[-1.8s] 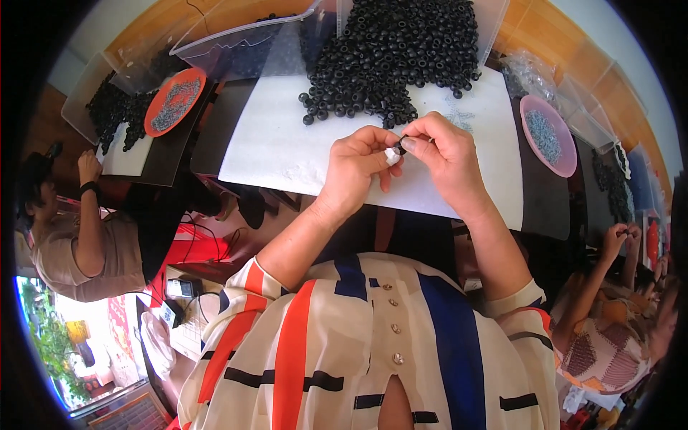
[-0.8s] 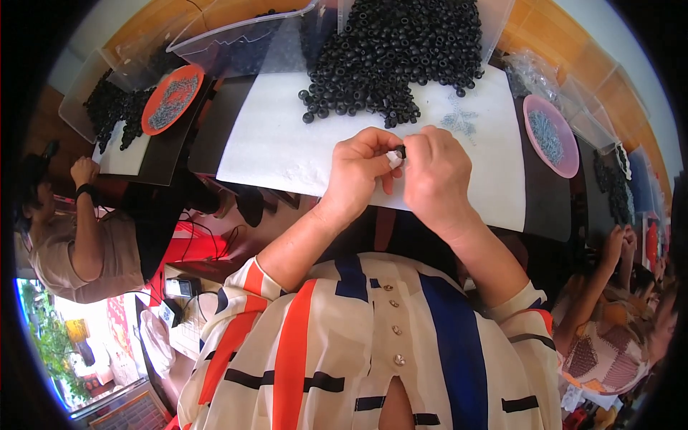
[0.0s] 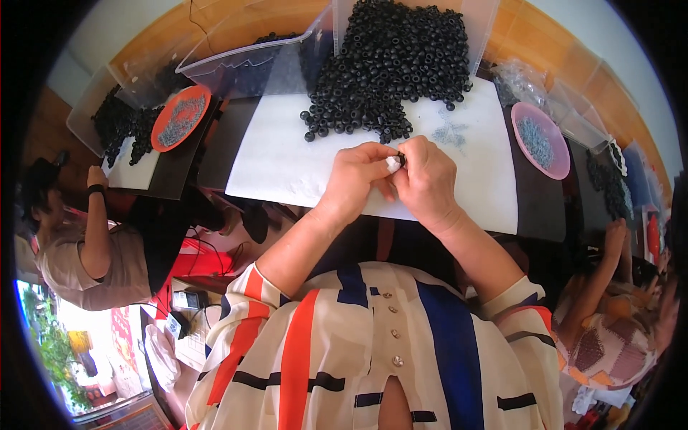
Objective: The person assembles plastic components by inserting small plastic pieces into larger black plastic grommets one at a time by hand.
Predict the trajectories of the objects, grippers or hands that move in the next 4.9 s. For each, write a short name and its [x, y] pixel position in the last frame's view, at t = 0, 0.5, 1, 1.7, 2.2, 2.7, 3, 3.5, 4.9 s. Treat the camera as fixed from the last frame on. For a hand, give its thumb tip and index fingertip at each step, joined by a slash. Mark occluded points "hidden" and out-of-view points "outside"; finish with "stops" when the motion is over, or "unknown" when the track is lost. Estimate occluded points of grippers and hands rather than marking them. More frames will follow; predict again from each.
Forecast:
round black plastic grommet: [400, 160] [409, 162] [408, 171] [411, 174] [390, 147] [390, 147] [393, 145] [393, 146] [397, 141]
left hand: [391, 162]/[398, 156] [402, 165]/[406, 170] [400, 175]/[401, 178] [403, 178]/[399, 184] [361, 171]/[365, 160] [359, 157]/[365, 148] [373, 148]/[384, 143] stops
right hand: [400, 161]/[407, 158] [398, 167]/[410, 159] [394, 174]/[410, 171] [392, 179]/[409, 177] [386, 185]/[400, 180] [402, 166]/[417, 165] [415, 162]/[417, 164] [410, 165]/[416, 164] [412, 165]/[419, 154]

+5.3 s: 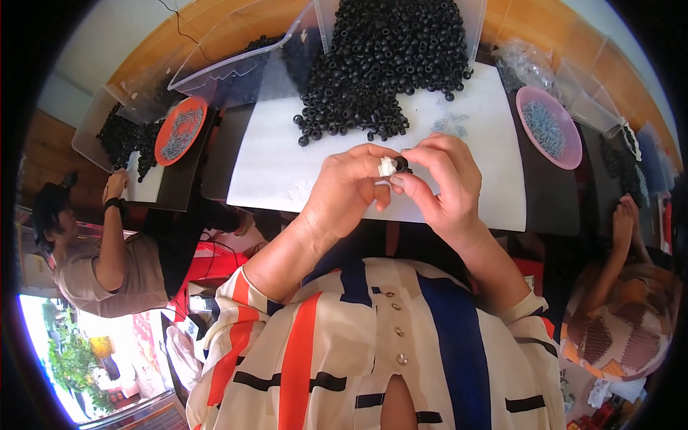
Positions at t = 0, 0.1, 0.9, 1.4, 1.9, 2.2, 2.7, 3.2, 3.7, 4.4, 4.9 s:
round black plastic grommet: [400, 164] [404, 168] [351, 187] [347, 186] [361, 182] [361, 180] [375, 154] [374, 158] stops
small black plastic insert: hidden hidden hidden hidden [370, 168] [376, 179] [408, 170] hidden hidden [411, 169] [401, 159]
tiny metal spring: [383, 183] hidden hidden hidden [365, 164] hidden hidden hidden hidden hidden hidden
left hand: [380, 160]/[395, 157] [386, 164]/[402, 164] [352, 188]/[358, 180] [352, 187]/[356, 180] [365, 180]/[371, 173] [368, 178]/[374, 174] [376, 156]/[381, 152] [376, 162]/[382, 155] stops
right hand: [403, 174]/[413, 157] [406, 176]/[414, 158] [391, 173]/[389, 171] [380, 177]/[382, 176] [376, 170]/[374, 164] [385, 183]/[378, 175] [427, 159]/[427, 154] [419, 172]/[418, 171] [428, 167]/[422, 165] [418, 174]/[417, 172] [406, 162]/[414, 157]

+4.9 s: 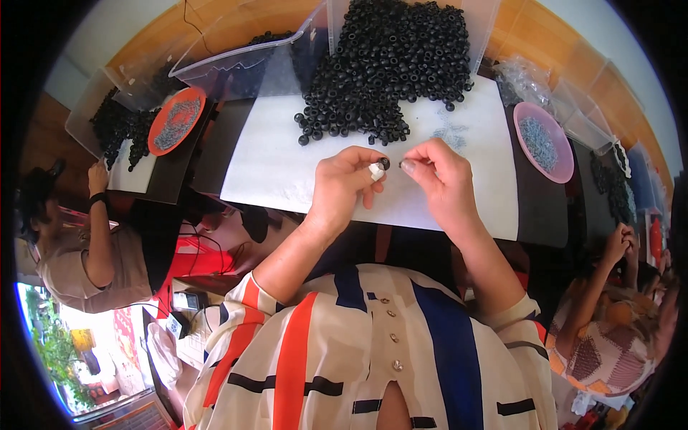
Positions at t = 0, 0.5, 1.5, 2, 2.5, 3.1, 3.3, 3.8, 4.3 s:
round black plastic grommet: [384, 163] [387, 166] [387, 172] [383, 178] [387, 174] [384, 170] [385, 170] [390, 177] [388, 177]
small black plastic insert: [401, 164] [394, 160] [393, 166] [393, 167] [392, 168] [387, 165] [388, 166] [392, 171] hidden
left hand: [378, 165]/[383, 163] [380, 168]/[384, 164] [381, 177]/[384, 170] [377, 184]/[382, 174] [380, 180]/[385, 172] [380, 169]/[384, 164] [380, 170]/[384, 164] [386, 173]/[391, 182] [383, 172]/[390, 184]
right hand: [405, 168]/[414, 164] [400, 156]/[402, 157] [401, 176]/[406, 172] [385, 188]/[397, 183] [400, 174]/[406, 171] [384, 180]/[394, 172] stops

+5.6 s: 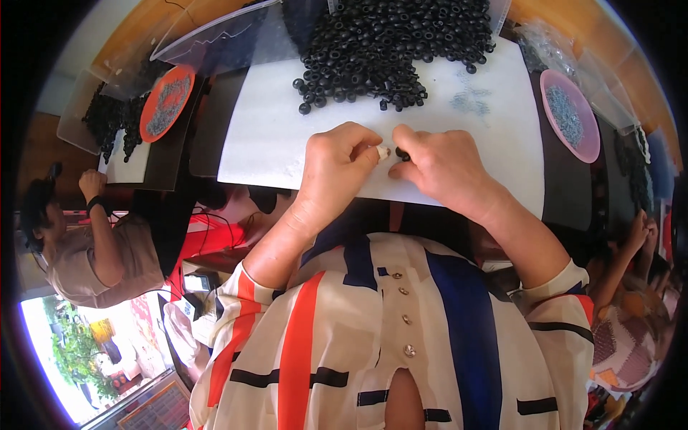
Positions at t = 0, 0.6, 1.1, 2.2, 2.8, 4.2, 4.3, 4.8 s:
round black plastic grommet: [403, 155] [402, 143] hidden [384, 142] hidden [401, 152] [401, 152] [384, 140]
small black plastic insert: hidden [432, 136] [426, 141] hidden hidden [406, 155] [406, 154] [412, 146]
tiny metal spring: hidden hidden [440, 135] hidden [376, 123] hidden hidden hidden
left hand: [373, 151]/[374, 141] [364, 167]/[370, 150] [379, 138]/[387, 131] [375, 150]/[377, 142] [378, 150]/[378, 141] [388, 163]/[393, 154] [389, 159]/[397, 150] [381, 147]/[383, 139]
right hand: [396, 169]/[408, 150] [431, 144]/[437, 134] [441, 138]/[448, 134] [400, 142]/[397, 138] [391, 135]/[385, 124] [412, 163]/[413, 150] [411, 162]/[415, 150] [443, 129]/[446, 124]

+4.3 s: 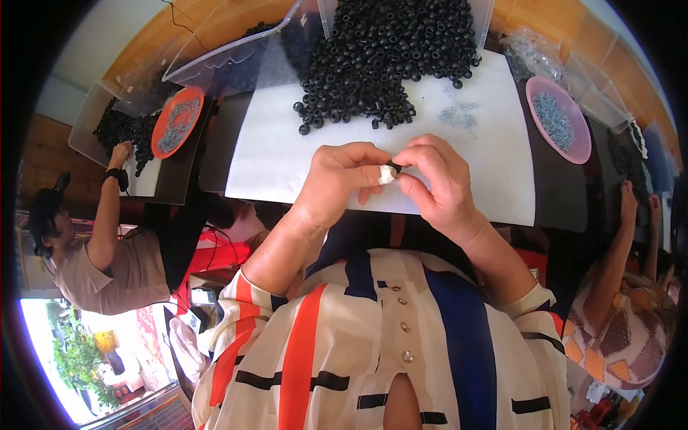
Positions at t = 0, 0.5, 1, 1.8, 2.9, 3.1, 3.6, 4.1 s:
round black plastic grommet: [393, 167] [379, 156] [378, 159] [389, 154] [386, 159] stops
small black plastic insert: [399, 168] [404, 161] [406, 162] [406, 147] [385, 146] [388, 154] stops
left hand: [382, 173]/[391, 165] [376, 163]/[378, 155] [372, 167]/[376, 156] [382, 162]/[385, 153] [381, 164]/[384, 158] [381, 166]/[383, 160] [377, 166]/[379, 160] [376, 164]/[376, 158]
right hand: [403, 175]/[404, 163] [433, 143]/[435, 138] [416, 164]/[418, 164] [406, 151]/[415, 145] [391, 149]/[391, 146] [391, 157]/[398, 155] [400, 162]/[394, 153] [396, 164]/[391, 155]

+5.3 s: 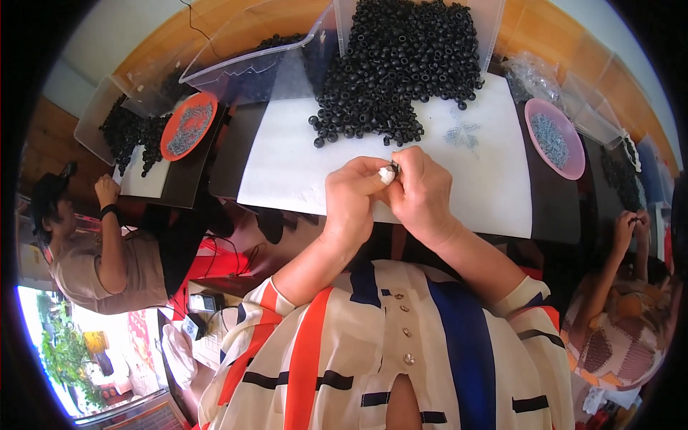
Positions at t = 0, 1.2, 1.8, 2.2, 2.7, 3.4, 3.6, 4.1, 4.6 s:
round black plastic grommet: [393, 170] [401, 189] [400, 181] [399, 176] [402, 181] [398, 182] stops
left hand: [384, 166]/[386, 164] [375, 187]/[377, 176] [379, 184]/[395, 176] [388, 181]/[398, 174] [388, 185]/[398, 175] [386, 180]/[394, 174] [384, 181]/[393, 174] [384, 183]/[391, 175] [386, 187]/[392, 175]
right hand: [389, 171]/[397, 162] [398, 201]/[404, 189] [399, 200]/[404, 180] [394, 194]/[397, 166] [407, 191]/[407, 176] [404, 176]/[410, 181] [403, 176]/[409, 182] [403, 177]/[407, 183] [406, 182]/[407, 185]

